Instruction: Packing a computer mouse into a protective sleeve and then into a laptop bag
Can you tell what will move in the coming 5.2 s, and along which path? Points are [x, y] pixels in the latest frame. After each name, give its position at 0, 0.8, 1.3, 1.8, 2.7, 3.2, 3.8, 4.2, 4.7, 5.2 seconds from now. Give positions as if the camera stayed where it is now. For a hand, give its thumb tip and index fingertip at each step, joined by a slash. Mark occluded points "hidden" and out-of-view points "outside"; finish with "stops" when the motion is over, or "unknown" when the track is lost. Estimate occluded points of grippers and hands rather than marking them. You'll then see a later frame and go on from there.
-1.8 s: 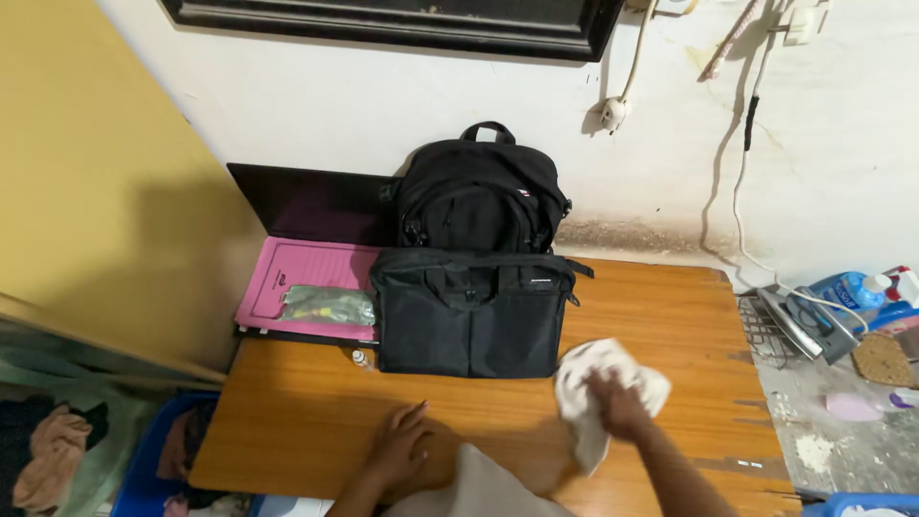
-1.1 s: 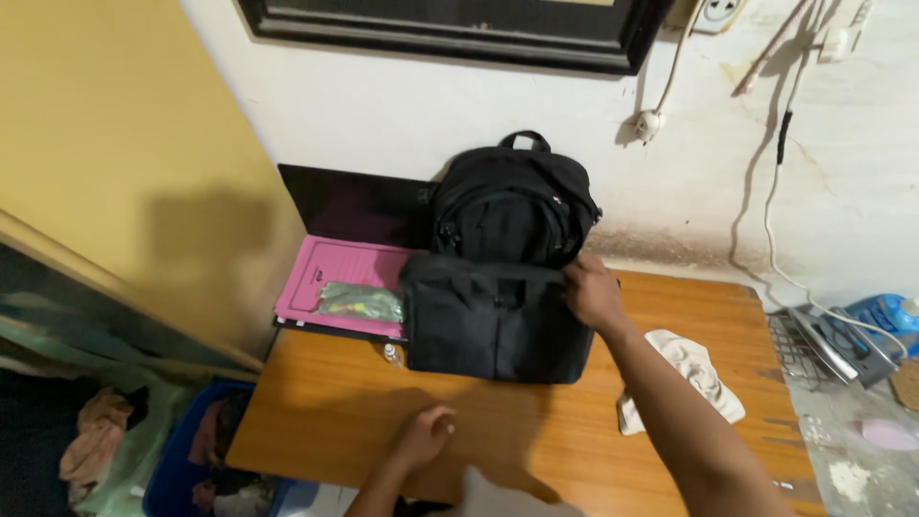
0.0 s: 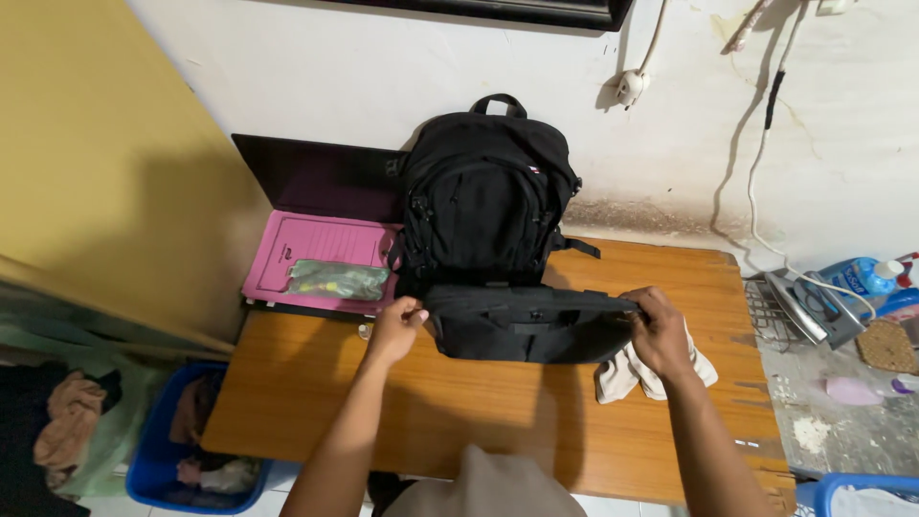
black laptop bag: [530, 323] [500, 326] [501, 333] [516, 336] [490, 332] [487, 343] [491, 367] [495, 355] [505, 348] [497, 347]
left hand: [428, 312]/[423, 306] [446, 315]/[441, 313] [427, 336]/[421, 336] [438, 349]/[428, 331] [464, 361]/[480, 331] [480, 358]/[487, 372] [467, 366]/[470, 320] [445, 350]/[448, 317] [448, 359]/[437, 331] [426, 339]/[428, 332]
right hand: [630, 312]/[618, 303] [574, 328]/[564, 313] [496, 349]/[490, 332] [441, 343]/[446, 337] [600, 322]/[597, 321] [620, 337]/[616, 336] [540, 422]/[536, 415] [552, 419]/[545, 415] [561, 372]/[545, 368] [560, 336]/[570, 339]

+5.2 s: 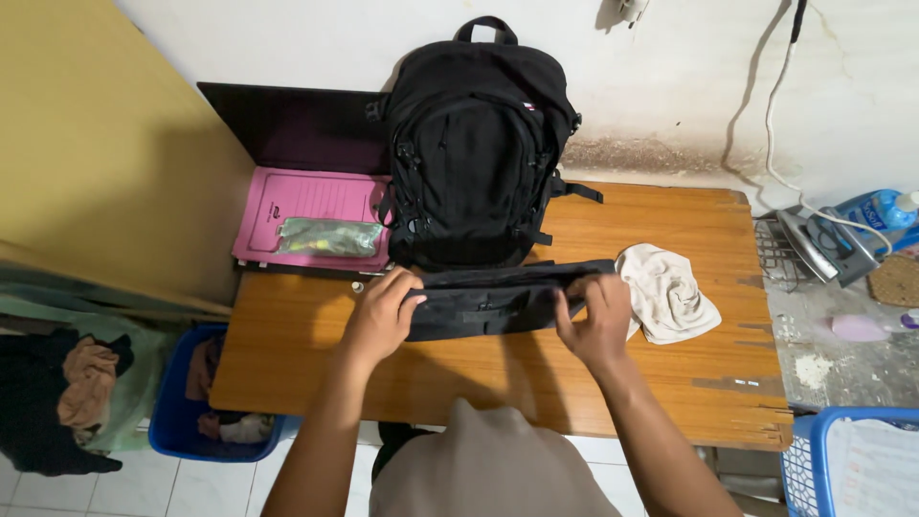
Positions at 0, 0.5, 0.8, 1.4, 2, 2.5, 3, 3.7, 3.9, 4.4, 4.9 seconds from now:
black laptop bag: [495, 302] [479, 302] [468, 292] [476, 292] [499, 285] [503, 286] [497, 291] [508, 301] [509, 312] [505, 304] [498, 298]
left hand: [420, 297]/[422, 290] [422, 274]/[414, 258] [460, 334]/[453, 331] [447, 302]/[433, 310] [485, 267]/[486, 253] [503, 289]/[500, 280] [479, 284]/[481, 274] [512, 309]/[511, 303] [516, 319]/[512, 327] [500, 301]/[504, 294] [490, 277]/[499, 276]
right hand: [559, 288]/[569, 292] [556, 294]/[554, 286] [553, 285]/[555, 275] [564, 284]/[553, 275] [558, 304]/[559, 294] [499, 299]/[512, 303] [596, 290]/[600, 290] [549, 333]/[545, 331] [516, 328]/[525, 312] [530, 345]/[515, 330] [602, 299]/[623, 256]

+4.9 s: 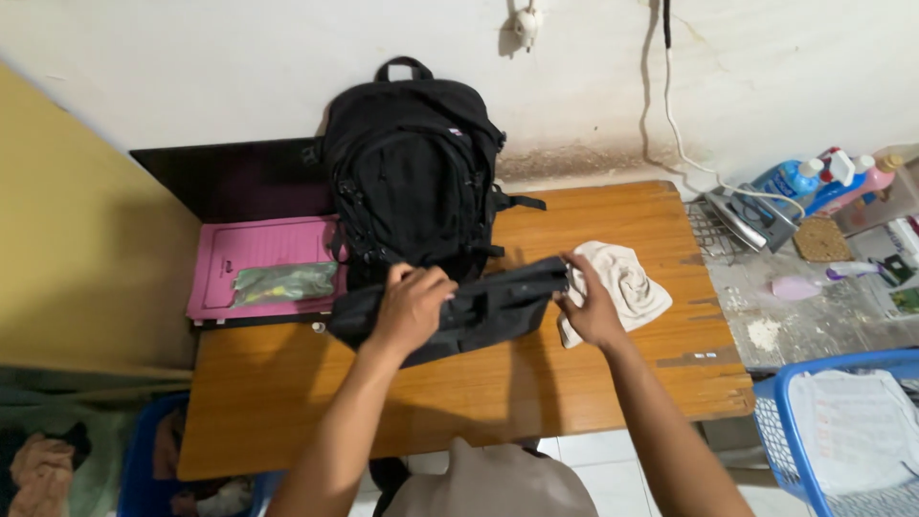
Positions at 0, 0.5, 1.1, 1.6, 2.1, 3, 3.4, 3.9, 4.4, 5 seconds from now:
black laptop bag: [457, 312] [449, 303] [456, 291] [487, 287] [521, 283] [498, 284] [512, 270] [509, 283] [516, 286] [499, 279]
left hand: [445, 292]/[453, 290] [553, 344]/[552, 317] [518, 305]/[522, 307] [465, 310]/[464, 327] [458, 286]/[452, 271] [430, 308]/[431, 301] [445, 290]/[444, 281] [435, 305]/[439, 293] [442, 321]/[446, 311] [427, 313]/[428, 288]
right hand: [556, 296]/[567, 252] [545, 287]/[551, 283] [558, 285]/[559, 281] [593, 264]/[586, 255] [605, 265]/[631, 257] [495, 298]/[500, 300] [434, 353]/[439, 351] [475, 366]/[473, 352] [478, 379]/[481, 347] [462, 334]/[451, 324]

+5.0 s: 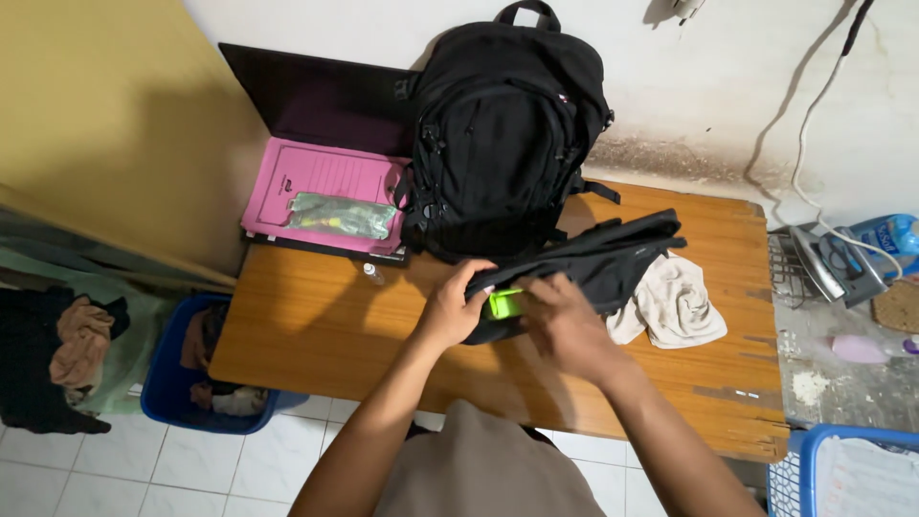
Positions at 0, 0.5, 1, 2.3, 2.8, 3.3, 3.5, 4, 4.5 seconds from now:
black laptop bag: [572, 273] [553, 267] [544, 268] [576, 287] [580, 284] [587, 286] [589, 285] [577, 272] [556, 265]
green computer mouse box: [508, 303] [584, 295] [563, 363] [575, 370] stops
left hand: [487, 288]/[495, 263] [479, 267]/[486, 253] [469, 242]/[478, 234] [479, 303]/[495, 296] [478, 299]/[494, 290] [484, 310]/[501, 301] [488, 309]/[502, 301] [484, 279]/[495, 269] [482, 258]/[480, 245]
right hand: [525, 320]/[517, 307] [636, 275]/[633, 277] [597, 351]/[591, 351] [470, 342]/[470, 319] [463, 364]/[469, 327] [465, 354]/[477, 319] [464, 357]/[478, 321] [502, 339]/[504, 322] [542, 286]/[544, 272]

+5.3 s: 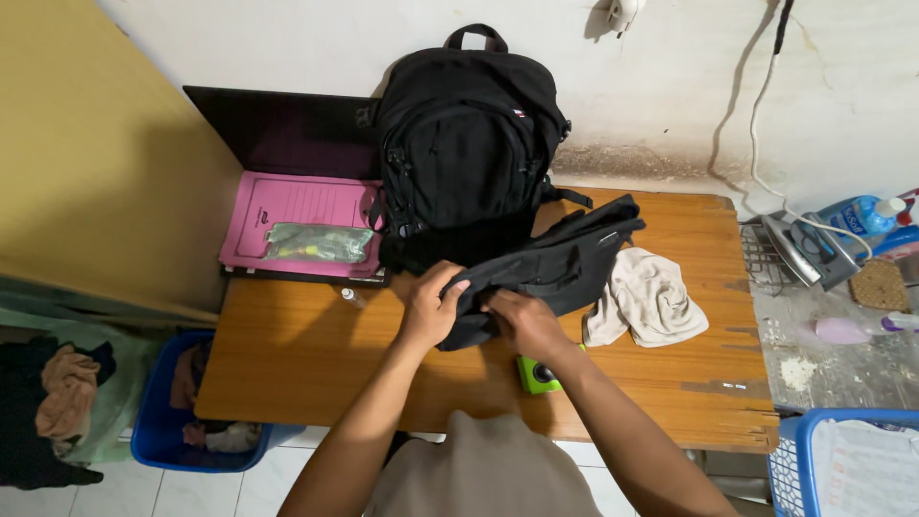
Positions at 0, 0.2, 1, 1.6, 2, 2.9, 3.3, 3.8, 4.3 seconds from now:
black laptop bag: [537, 276] [522, 273] [524, 260] [486, 273] [477, 272] [481, 259] stops
left hand: [467, 277]/[470, 274] [444, 287]/[430, 267] [446, 302]/[452, 297] [383, 281]/[382, 258] [380, 290]/[382, 265] [392, 247]/[390, 233] [391, 260]/[392, 255] [383, 239]/[380, 217] [390, 231]/[374, 207]
right hand: [492, 311]/[487, 313] [493, 318]/[491, 318] [466, 322]/[468, 320] [552, 270]/[560, 254] [564, 250]/[573, 214] [570, 255]/[578, 251] [573, 253]/[575, 252] [593, 246]/[585, 233] [578, 259]/[588, 232]

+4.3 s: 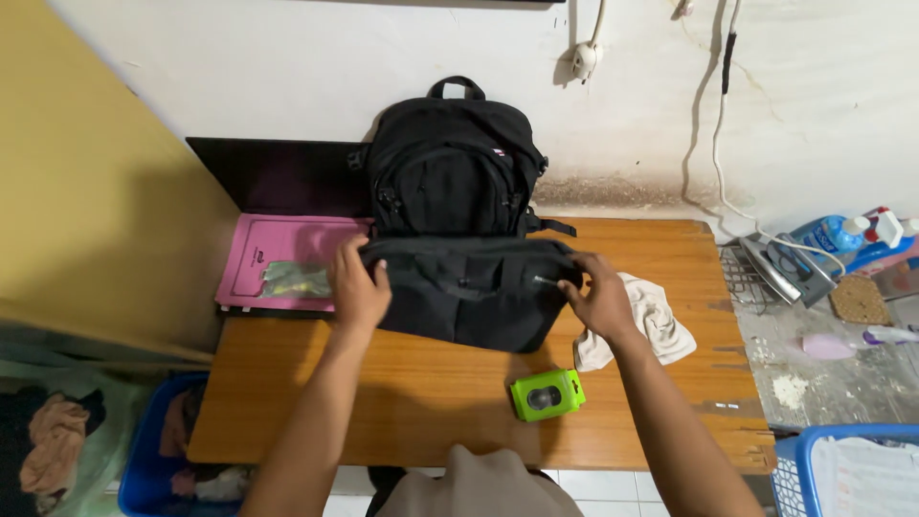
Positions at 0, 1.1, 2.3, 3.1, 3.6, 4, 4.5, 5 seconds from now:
black laptop bag: [467, 292] [467, 272] stops
green computer mouse box: [546, 395] [528, 371] [450, 347] [469, 379] [465, 366] [463, 361] [465, 362] [463, 374]
white paper and plastic insert: hidden hidden hidden hidden hidden [491, 358] [514, 350] [507, 378]
left hand: [381, 264]/[365, 242] [476, 384]/[470, 358] [449, 355]/[450, 326] [456, 347]/[476, 341] [450, 344]/[469, 342] [451, 345]/[463, 339] [473, 375]/[444, 306] [474, 397]/[468, 332]
right hand: [562, 284]/[569, 259] [539, 411]/[536, 363] [505, 368]/[496, 327] [491, 387]/[476, 345] [514, 380]/[493, 356] [516, 356]/[512, 348] [525, 339]/[518, 332] [498, 361]/[490, 348]

